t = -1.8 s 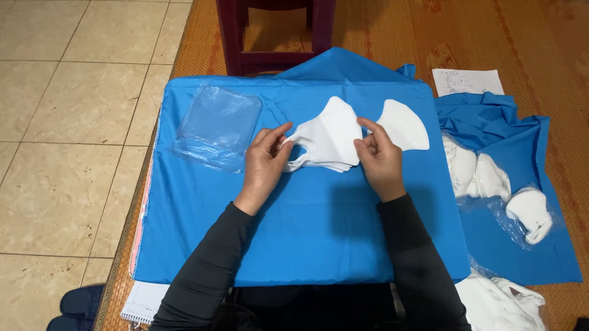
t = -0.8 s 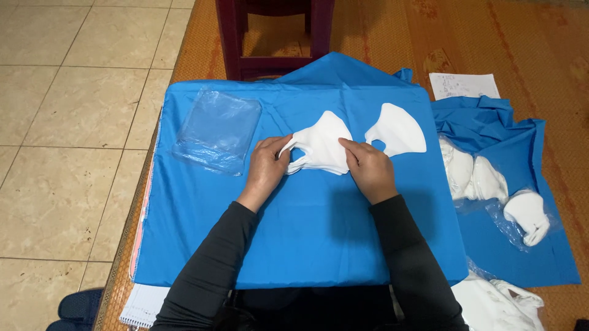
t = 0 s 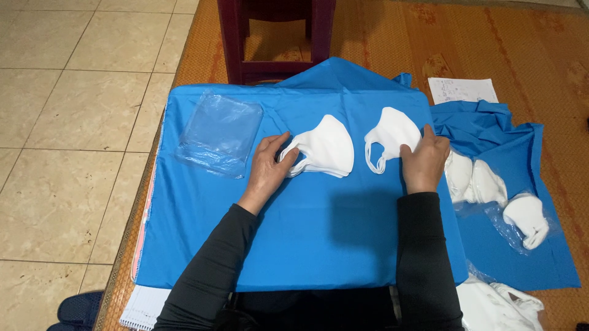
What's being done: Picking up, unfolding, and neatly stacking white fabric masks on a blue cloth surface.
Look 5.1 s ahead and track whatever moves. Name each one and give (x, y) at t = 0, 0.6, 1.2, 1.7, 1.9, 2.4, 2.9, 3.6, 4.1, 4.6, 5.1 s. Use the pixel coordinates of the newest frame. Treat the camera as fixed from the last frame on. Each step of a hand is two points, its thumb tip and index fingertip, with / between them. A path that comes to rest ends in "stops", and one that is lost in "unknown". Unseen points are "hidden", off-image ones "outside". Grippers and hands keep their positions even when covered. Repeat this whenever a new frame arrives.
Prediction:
white fabric mask: (395, 132) (394, 130) (348, 129) (330, 142) (325, 143) (326, 144) (327, 144) (327, 144) (327, 144) hidden hidden
white fabric mask: hidden hidden (396, 129) (396, 129) (396, 129) (396, 129) (396, 129) (396, 130) (395, 127) (347, 132) (329, 139)
left hand: (297, 150)/(288, 132) (297, 150)/(288, 131) (314, 164)/(304, 124) (288, 149)/(289, 129) (292, 153)/(290, 134) (289, 157)/(293, 138) (296, 153)/(290, 133) (296, 150)/(287, 128) (296, 150)/(290, 126) (316, 168)/(299, 122) (289, 149)/(286, 124)
right hand: (404, 147)/(429, 127) (414, 140)/(420, 131) (375, 142)/(380, 125) (354, 150)/(352, 131) (350, 153)/(345, 137) (349, 155)/(342, 143) (392, 136)/(394, 120) (405, 147)/(424, 127) (416, 130)/(422, 130) (374, 139)/(380, 125) (352, 148)/(354, 129)

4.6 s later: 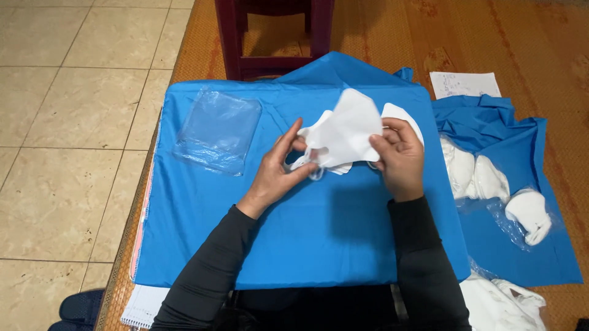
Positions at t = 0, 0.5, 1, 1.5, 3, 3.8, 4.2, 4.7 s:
white fabric mask: (347, 131) (329, 137) (325, 142) (327, 142) hidden hidden hidden hidden
white fabric mask: (400, 116) (400, 116) (400, 116) (400, 116) (333, 131) (327, 140) (329, 141) hidden
stack of white fabric masks: (329, 157) (329, 157) (329, 157) (329, 157) (329, 157) (329, 157) (332, 143) (334, 142)
left hand: (316, 166)/(298, 120) (289, 147)/(285, 122) (296, 152)/(290, 130) (297, 150)/(285, 127) (298, 149)/(289, 117) (297, 147)/(285, 125) (322, 131)/(296, 117) (338, 138)/(314, 124)
right hand: (374, 137)/(380, 123) (352, 145)/(354, 127) (344, 150)/(342, 140) (396, 134)/(400, 122) (357, 142)/(366, 117) (350, 148)/(357, 131) (343, 150)/(356, 129) (344, 150)/(357, 129)

